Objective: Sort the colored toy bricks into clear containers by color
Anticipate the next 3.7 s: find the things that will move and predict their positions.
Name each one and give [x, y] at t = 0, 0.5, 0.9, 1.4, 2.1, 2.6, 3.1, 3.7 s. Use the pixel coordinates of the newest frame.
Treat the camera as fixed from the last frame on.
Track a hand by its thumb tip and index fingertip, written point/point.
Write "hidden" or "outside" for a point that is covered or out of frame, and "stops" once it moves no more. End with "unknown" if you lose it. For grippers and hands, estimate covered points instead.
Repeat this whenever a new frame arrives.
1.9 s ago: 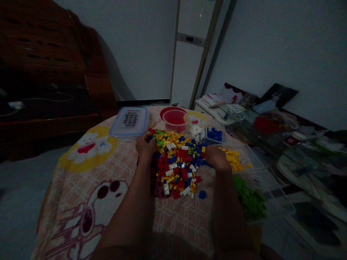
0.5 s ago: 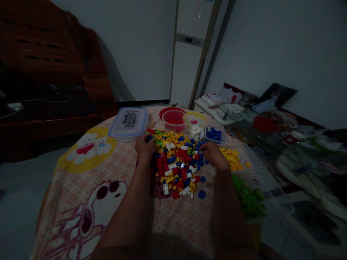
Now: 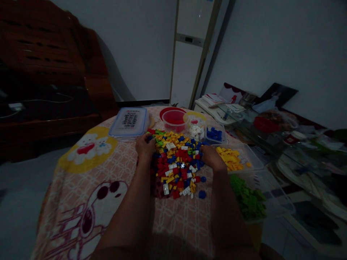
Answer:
small blue brick: [208, 162] [208, 162] [208, 162] [208, 162] [208, 162] [206, 161] [207, 144] hidden
right hand: [203, 156]/[199, 154] [202, 156]/[197, 153] [201, 153]/[200, 150] [203, 145]/[202, 145] [211, 148]/[207, 149] [205, 156]/[203, 154] [208, 146]/[204, 146] [206, 148]/[202, 150]

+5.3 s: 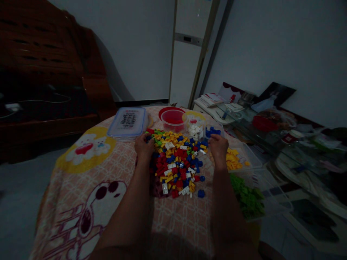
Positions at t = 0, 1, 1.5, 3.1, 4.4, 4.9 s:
right hand: [210, 140]/[210, 135] [202, 154]/[200, 151] [215, 140]/[218, 131] [204, 148]/[203, 147] [199, 159]/[197, 159] [204, 145]/[202, 143]

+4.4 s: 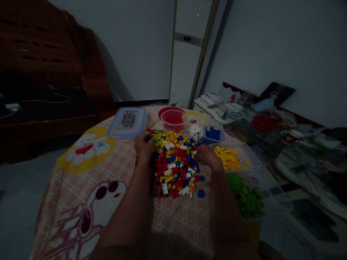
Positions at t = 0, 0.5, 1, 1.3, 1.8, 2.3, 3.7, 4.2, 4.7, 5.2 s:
small yellow brick: hidden hidden [193, 156] [193, 156] [193, 155] [220, 146] hidden hidden hidden hidden
right hand: [199, 159]/[197, 159] [204, 144]/[202, 143] [206, 141]/[204, 140] [197, 153]/[194, 153] [192, 159]/[194, 160] [217, 148]/[218, 145] [194, 161]/[192, 159] [200, 147]/[199, 147] [210, 139]/[209, 136] unknown

